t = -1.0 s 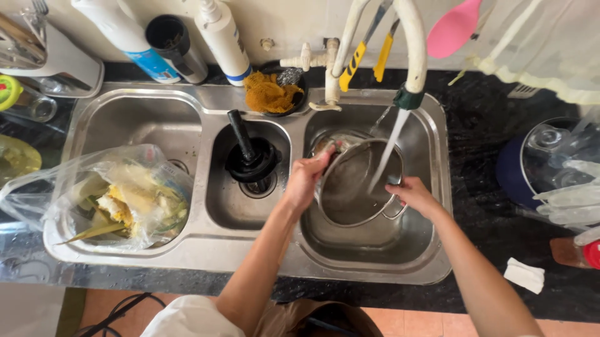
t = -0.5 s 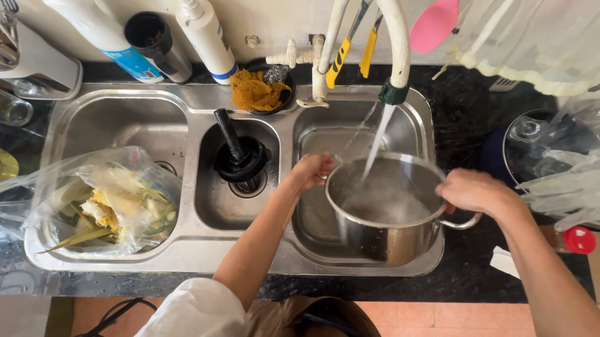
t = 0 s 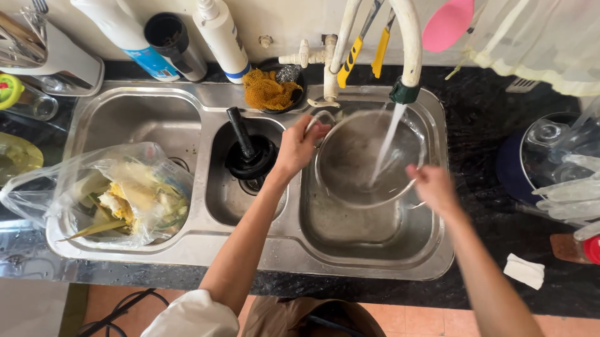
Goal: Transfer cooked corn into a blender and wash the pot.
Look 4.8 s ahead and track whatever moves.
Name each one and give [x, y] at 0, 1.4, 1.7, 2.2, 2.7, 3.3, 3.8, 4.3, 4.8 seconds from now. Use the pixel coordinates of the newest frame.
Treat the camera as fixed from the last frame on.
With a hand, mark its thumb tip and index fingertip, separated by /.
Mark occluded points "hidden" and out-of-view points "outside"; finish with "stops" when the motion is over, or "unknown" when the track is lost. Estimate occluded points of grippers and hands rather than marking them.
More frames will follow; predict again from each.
stainless steel pot with two handles: [368, 160] [369, 208] [403, 182] [430, 187] [411, 197] [374, 179] [256, 218] [246, 231] [213, 242]
left hand: [319, 127]/[322, 128] [303, 166]/[310, 153] [346, 164]/[351, 166] [332, 120]/[315, 105] [343, 163]/[347, 196] [318, 156]/[323, 160] [211, 200]/[209, 205] [207, 214]/[205, 214] [198, 203]/[191, 188]
right hand: [408, 168]/[419, 184] [407, 196]/[414, 210] [445, 177]/[459, 189] [455, 164]/[479, 179] [431, 177]/[454, 177] [418, 229]/[424, 223] [315, 247]/[309, 241] [308, 256]/[304, 249] [321, 247]/[317, 238]

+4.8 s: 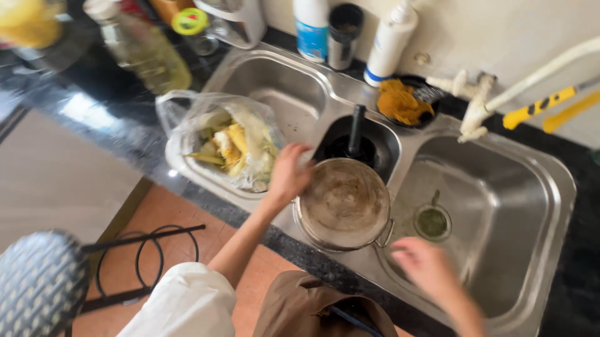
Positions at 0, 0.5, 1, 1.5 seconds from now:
left hand: [313, 165]/[313, 149] [449, 249]/[440, 245] [307, 240]/[304, 200] [54, 264]/[33, 250]
right hand: [400, 255]/[397, 246] [428, 224]/[421, 203] unknown

